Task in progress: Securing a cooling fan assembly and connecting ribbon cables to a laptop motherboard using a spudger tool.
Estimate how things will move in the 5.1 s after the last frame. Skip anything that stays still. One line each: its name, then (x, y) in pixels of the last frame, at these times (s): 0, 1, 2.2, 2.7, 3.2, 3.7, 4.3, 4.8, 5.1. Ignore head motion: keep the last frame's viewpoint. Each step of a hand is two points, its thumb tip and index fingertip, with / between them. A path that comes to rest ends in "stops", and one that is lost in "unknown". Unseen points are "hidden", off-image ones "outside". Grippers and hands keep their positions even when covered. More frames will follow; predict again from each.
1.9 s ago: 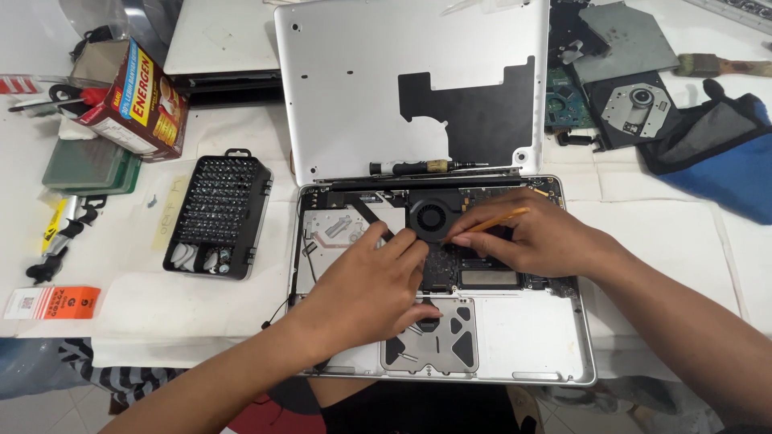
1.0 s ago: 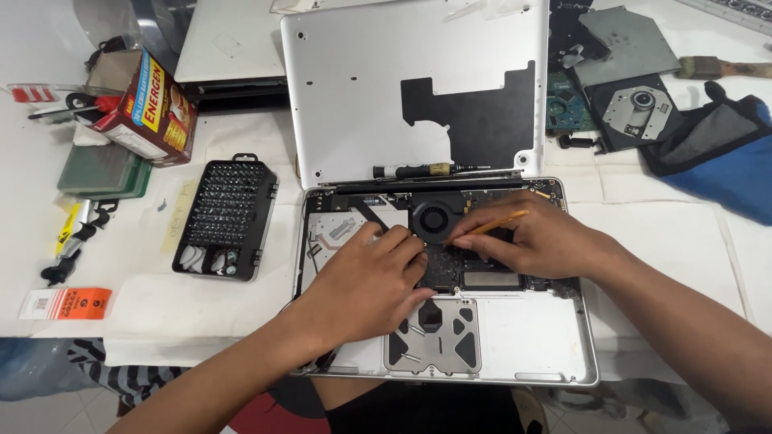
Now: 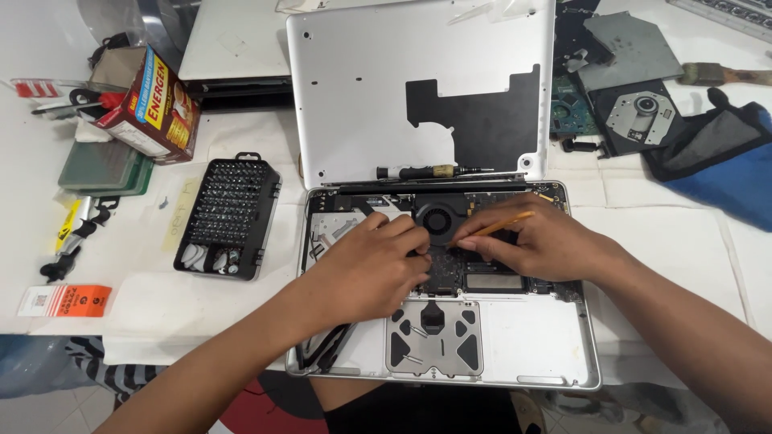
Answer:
black ribbon cable with attached bracket: (339, 334) (352, 305) (340, 331) (344, 329) (337, 339) (333, 342) (333, 342) (333, 338) (336, 334)
left hand: (421, 279)/(419, 270) (429, 280)/(426, 277) (424, 302)/(421, 275) (424, 303)/(420, 277) (429, 311)/(420, 280) (429, 308)/(419, 286) (429, 308)/(421, 281) (434, 306)/(419, 280) (437, 303)/(415, 280)

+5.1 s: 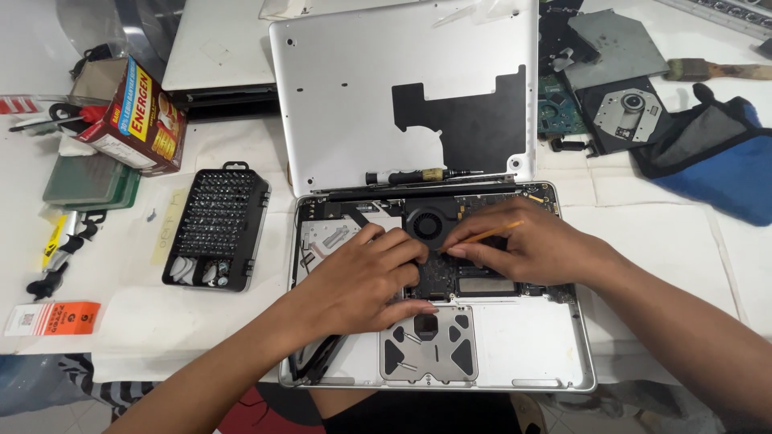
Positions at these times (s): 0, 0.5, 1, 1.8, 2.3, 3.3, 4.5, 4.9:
black ribbon cable with attached bracket: (328, 344) (337, 335) (342, 327) (343, 327) (344, 325) (327, 349) (318, 360) (321, 357)
left hand: (429, 309)/(407, 286) (413, 291)/(416, 291) (418, 291)/(419, 286) (426, 288)/(413, 286) (418, 277)/(409, 276) (397, 289)/(412, 290) (413, 305)/(411, 293) (402, 290)/(409, 292)

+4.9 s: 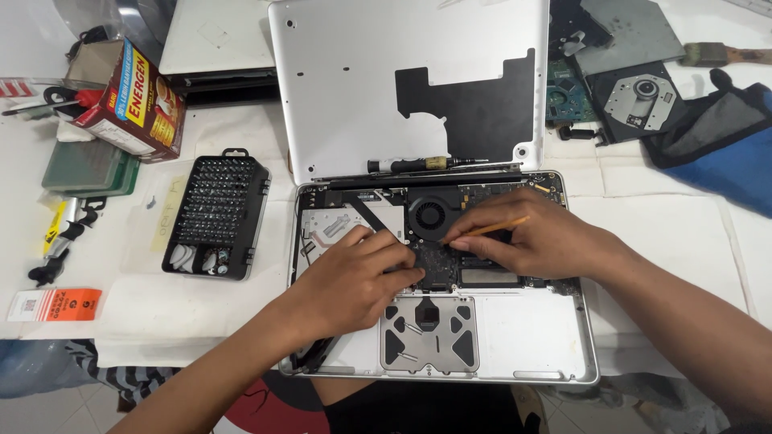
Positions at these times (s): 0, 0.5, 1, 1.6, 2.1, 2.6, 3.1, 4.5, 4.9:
black ribbon cable with attached bracket: (322, 346) (324, 343) (323, 344) (325, 340) (335, 326) (345, 313) stops
left hand: (404, 280)/(411, 282) (406, 284)/(411, 284) (411, 289)/(411, 286) (418, 305)/(414, 287) (415, 289)/(412, 283) (417, 275)/(423, 275) (423, 273)/(419, 277) stops

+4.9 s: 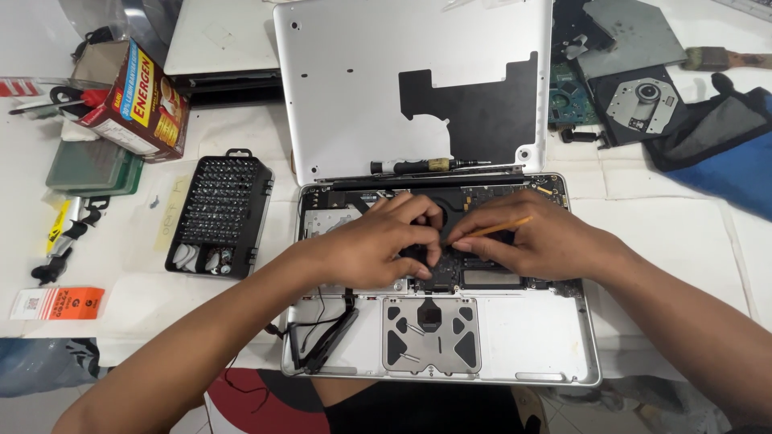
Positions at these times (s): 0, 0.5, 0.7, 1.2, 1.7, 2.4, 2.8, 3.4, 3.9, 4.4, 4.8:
black ribbon cable with attached bracket: (350, 307) (349, 307) (349, 307) (349, 304) (349, 305) (350, 313) (347, 316) (343, 322) (341, 325) (350, 299) (356, 282)
left hand: (431, 277)/(422, 270) (428, 280)/(417, 265) (426, 279)/(417, 266) (420, 271)/(422, 269) (423, 273)/(422, 266) (425, 285)/(413, 273) (420, 294)/(416, 270) (422, 298)/(419, 275) (419, 302)/(421, 270) (431, 304)/(430, 262) (444, 330)/(436, 276)

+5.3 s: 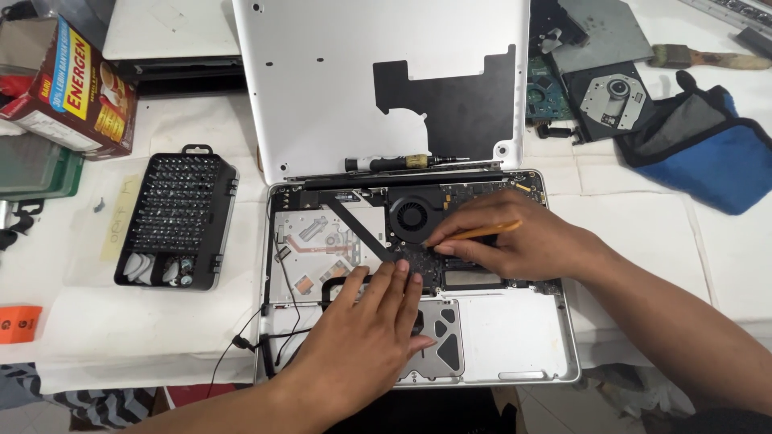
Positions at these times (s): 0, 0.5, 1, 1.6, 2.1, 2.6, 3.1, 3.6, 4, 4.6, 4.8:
black ribbon cable with attached bracket: (328, 291) (326, 302) (325, 305) (264, 349) (273, 357) (281, 365) (288, 372) (292, 367) (306, 344) (321, 306) (320, 305)
left hand: (431, 344)/(418, 275) (442, 338)/(423, 267) (447, 328)/(424, 262) (425, 313)/(417, 267) (387, 293)/(400, 262) (369, 292)/(400, 263) (367, 290)/(400, 265) (369, 288)/(397, 266) (379, 276)/(398, 273) (401, 258)/(414, 259) (400, 259)/(412, 259)

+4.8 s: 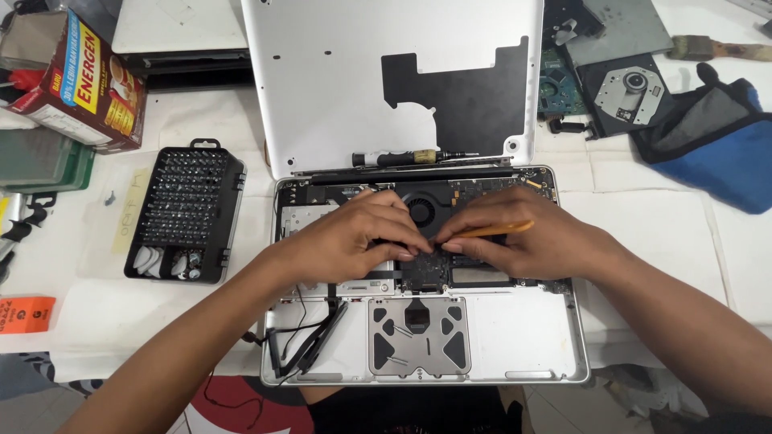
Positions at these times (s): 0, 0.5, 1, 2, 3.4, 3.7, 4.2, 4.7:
left hand: (412, 256)/(424, 256) (412, 258)/(424, 255) (414, 259)/(417, 263) (406, 258)/(410, 258) stops

